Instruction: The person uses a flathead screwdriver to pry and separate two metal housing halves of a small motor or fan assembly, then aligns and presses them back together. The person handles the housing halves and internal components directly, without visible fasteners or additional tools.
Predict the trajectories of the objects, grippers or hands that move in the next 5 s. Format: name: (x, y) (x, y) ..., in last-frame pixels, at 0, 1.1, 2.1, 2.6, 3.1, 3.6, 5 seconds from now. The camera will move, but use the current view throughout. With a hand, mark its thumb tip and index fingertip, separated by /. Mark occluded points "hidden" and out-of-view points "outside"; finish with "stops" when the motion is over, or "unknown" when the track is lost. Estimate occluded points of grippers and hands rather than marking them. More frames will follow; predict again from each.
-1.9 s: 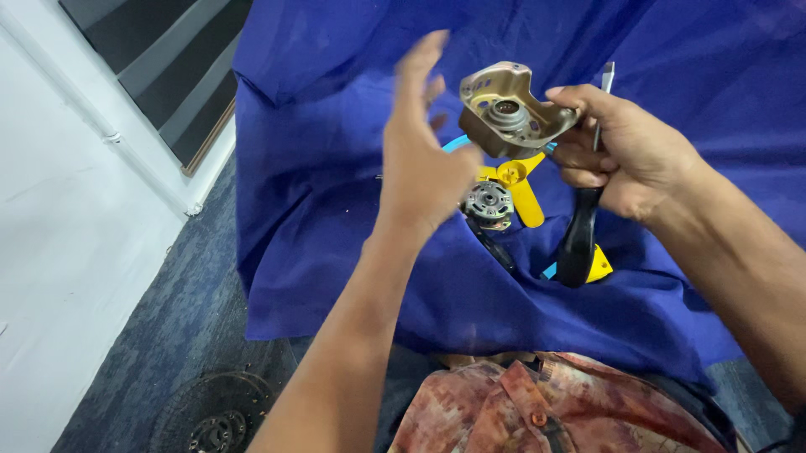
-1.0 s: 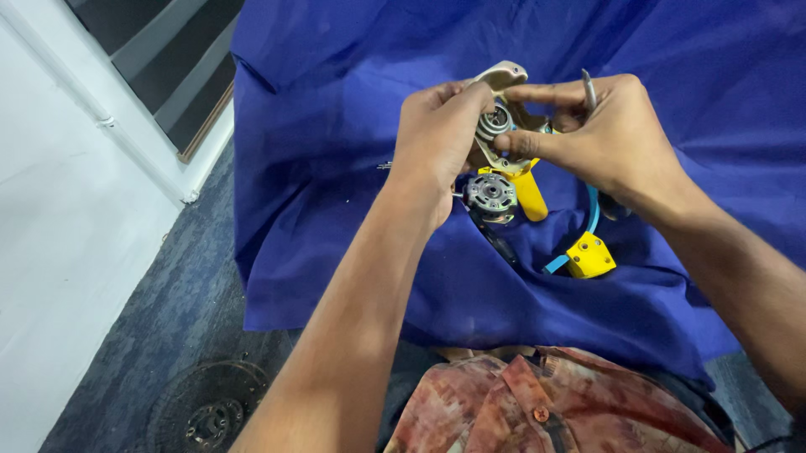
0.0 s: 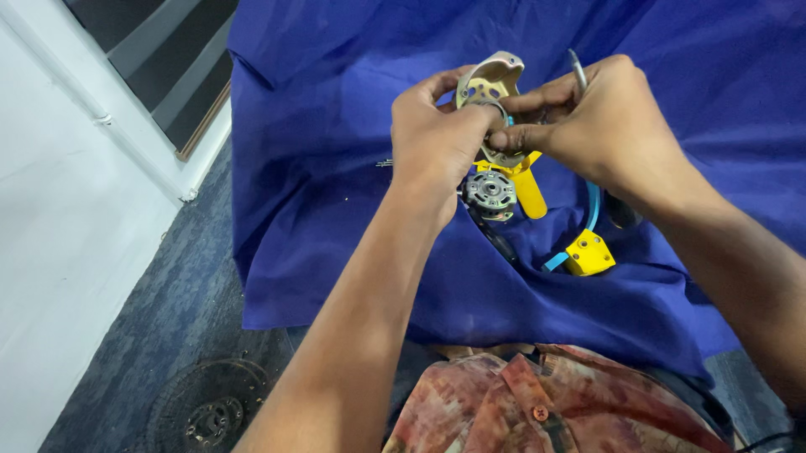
metal motor housing half with gold interior: (495, 109) (502, 111) (506, 104) (506, 109) (494, 106) (507, 93) (516, 97)
black-handled flathead screwdriver: (603, 145) (614, 140) (622, 134) (619, 140) (630, 128) (607, 144) (604, 143)
left hand: (491, 117)/(477, 75) (498, 110)/(478, 76) (505, 102)/(481, 72) (504, 108)/(475, 70) (504, 104)/(491, 87) (515, 90)/(490, 53) (516, 92)/(482, 74)
right hand: (501, 136)/(508, 113) (510, 141)/(519, 112) (514, 134)/(526, 112) (515, 138)/(525, 115) (538, 102)/(551, 68) (522, 93)/(523, 91) (527, 98)/(528, 83)

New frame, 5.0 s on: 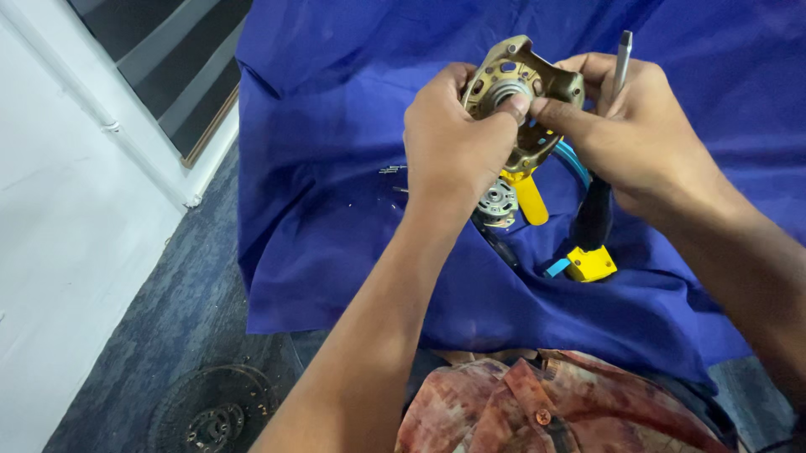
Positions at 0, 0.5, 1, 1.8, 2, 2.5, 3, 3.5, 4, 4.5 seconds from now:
metal motor housing half with gold interior: (519, 102) (527, 92) (529, 92) (539, 69) (548, 65) (560, 66) (555, 74) (558, 75) (589, 48) (615, 34)
black-handled flathead screwdriver: (606, 147) (613, 141) (603, 144) (611, 137) (619, 136) (625, 140) (618, 152) (625, 154) (628, 143) (643, 142)
left hand: (518, 96)/(485, 78) (553, 87)/(513, 86) (539, 82)/(499, 89) (529, 57)/(500, 46) (542, 61)/(505, 52) (557, 57)/(520, 46) (535, 63)/(516, 57) (538, 64)/(524, 53) (584, 26)/(561, 21) (625, 24)/(581, 28)
right hand: (530, 102)/(531, 88) (543, 86)/(546, 80) (544, 102)/(545, 88) (551, 86)/(549, 81) (562, 83)/(561, 80) (573, 78)/(568, 79) (561, 75)/(571, 94) (560, 72)/(563, 97) (592, 35)/(585, 67) (614, 39)/(617, 54)

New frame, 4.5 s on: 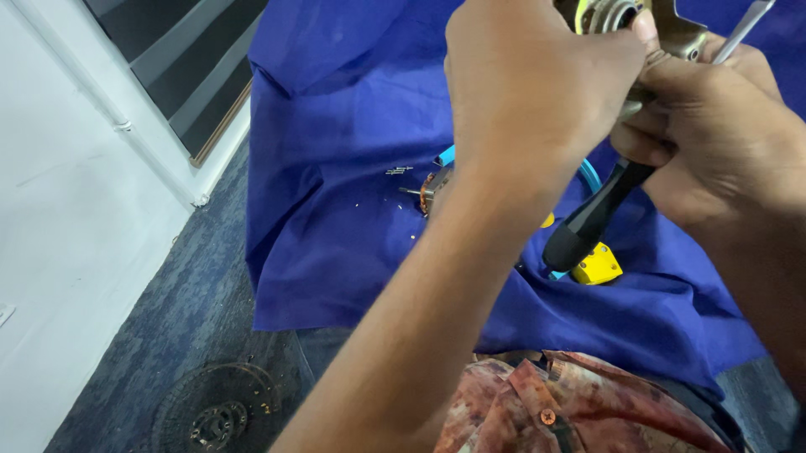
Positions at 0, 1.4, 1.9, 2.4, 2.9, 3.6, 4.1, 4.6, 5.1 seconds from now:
metal motor housing half with gold interior: (626, 35) (603, 46) (602, 68) (576, 83) (567, 89) (562, 82) (564, 84) (580, 79) (562, 101)
black-handled flathead screwdriver: (652, 143) (665, 114) (668, 104) (637, 123) (637, 133) (643, 129) (646, 123) (657, 124) (636, 148)
left hand: (636, 25)/(591, 29) (579, 55)/(560, 6) (581, 69)/(573, 0) (563, 75)/(546, 52) (541, 81)/(516, 82) (561, 71)/(520, 80) (571, 78)/(531, 79) (573, 75)/(546, 67) (543, 88)/(526, 88)
right hand: (625, 40)/(627, 55) (594, 60)/(610, 44) (584, 89)/(591, 15) (573, 108)/(569, 69) (562, 111)/(562, 85) (577, 93)/(552, 75) (581, 87)/(547, 62) (591, 102)/(576, 58) (567, 110)/(552, 99)

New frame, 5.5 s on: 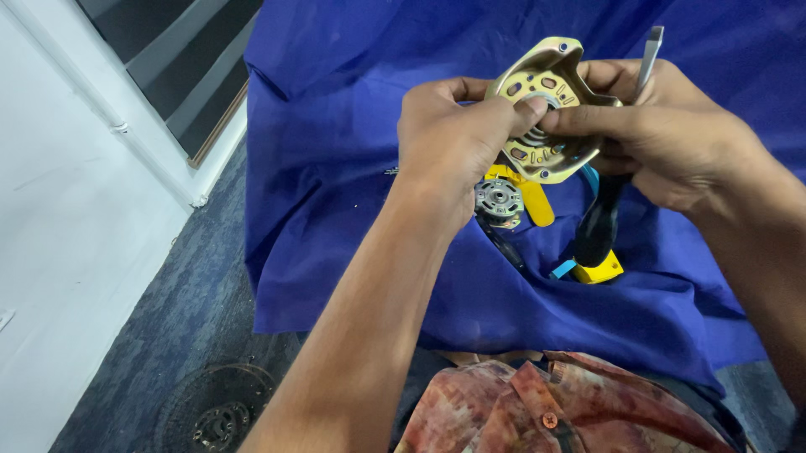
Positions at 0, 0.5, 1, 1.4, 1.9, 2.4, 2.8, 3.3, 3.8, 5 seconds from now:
metal motor housing half with gold interior: (548, 111) (523, 139) (524, 156) (497, 177) (502, 192) (488, 140) (504, 132) (505, 121) (495, 113) (489, 137)
black-handled flathead screwdriver: (620, 152) (595, 182) (583, 193) (561, 195) (565, 193) (584, 177) (573, 189) (562, 188) (560, 183) (545, 190)
left hand: (537, 101)/(517, 97) (512, 130)/(496, 115) (519, 148)/(496, 135) (458, 137)/(480, 172) (482, 164)/(485, 172) (470, 122)/(435, 115) (492, 116)/(445, 97) (483, 85)/(489, 100) (502, 94)/(481, 90) (490, 124)/(485, 127)
right hand: (550, 119)/(545, 107) (521, 149)/(518, 136) (529, 162)/(522, 146) (500, 184)/(504, 157) (524, 193)/(505, 170) (545, 166)/(530, 103) (539, 103)/(525, 120) (540, 99)/(514, 83) (539, 98)/(523, 75) (523, 117)/(507, 95)

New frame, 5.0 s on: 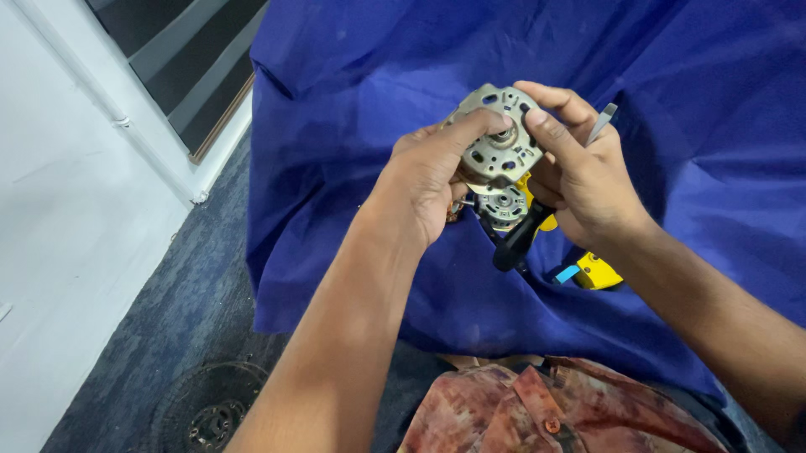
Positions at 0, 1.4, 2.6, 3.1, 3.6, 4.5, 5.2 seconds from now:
metal motor housing half with gold interior: (499, 136) (468, 167) (446, 157) (451, 166) (447, 170) (448, 178) (440, 184)
black-handled flathead screwdriver: (555, 191) (522, 210) (557, 179) (561, 188) (557, 191) (558, 191) (543, 203)
left hand: (501, 123)/(495, 126) (464, 155)/(464, 150) (442, 137)/(439, 134) (452, 145)/(450, 142) (447, 148)/(441, 146) (444, 159)/(444, 152) (432, 165)/(434, 158)
right hand: (535, 116)/(518, 94) (559, 131)/(495, 150) (500, 161)/(496, 178) (498, 170)/(504, 191) (488, 170)/(487, 195) (481, 175)/(480, 195) (483, 169)/(477, 198)

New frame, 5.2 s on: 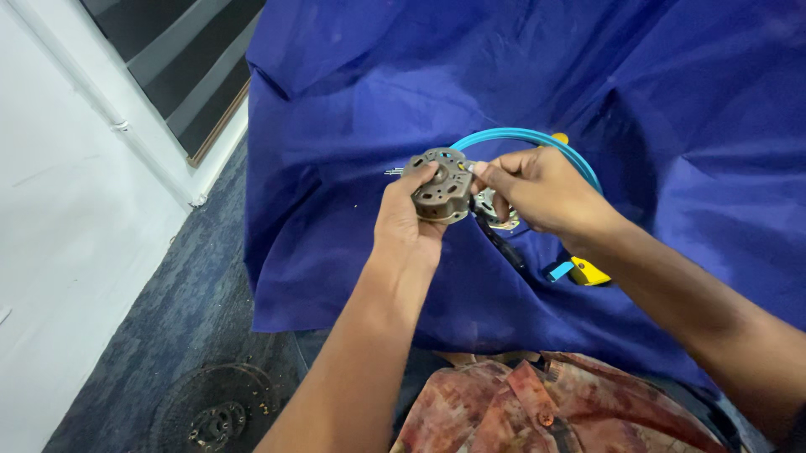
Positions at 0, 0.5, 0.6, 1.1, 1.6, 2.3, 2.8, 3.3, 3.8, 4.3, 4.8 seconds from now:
metal motor housing half with gold interior: (440, 184) (444, 188) (446, 187) (448, 170) (440, 173) (453, 184) (453, 190) (451, 188) (448, 192) (447, 200) (446, 192)
black-handled flathead screwdriver: (542, 204) (540, 221) (539, 221) (531, 217) (530, 221) (561, 179) (559, 180) stops
left hand: (431, 164)/(434, 158) (442, 167)/(443, 159) (444, 165)/(445, 158) (431, 139)/(439, 145) (442, 134)/(434, 140) (464, 151)/(456, 152) (462, 158)/(461, 154) (459, 156)/(459, 154) (458, 157)/(457, 156) (460, 168)/(462, 166) (460, 158)/(462, 159)
right hand: (482, 169)/(476, 198) (475, 179)/(472, 176) (460, 191)/(452, 169) (460, 188)/(466, 156) (465, 180)/(468, 170) (490, 161)/(499, 183) (491, 174)/(505, 201) (480, 173)/(510, 207) (476, 175)/(491, 201) (478, 190)/(527, 219) (478, 181)/(520, 213)

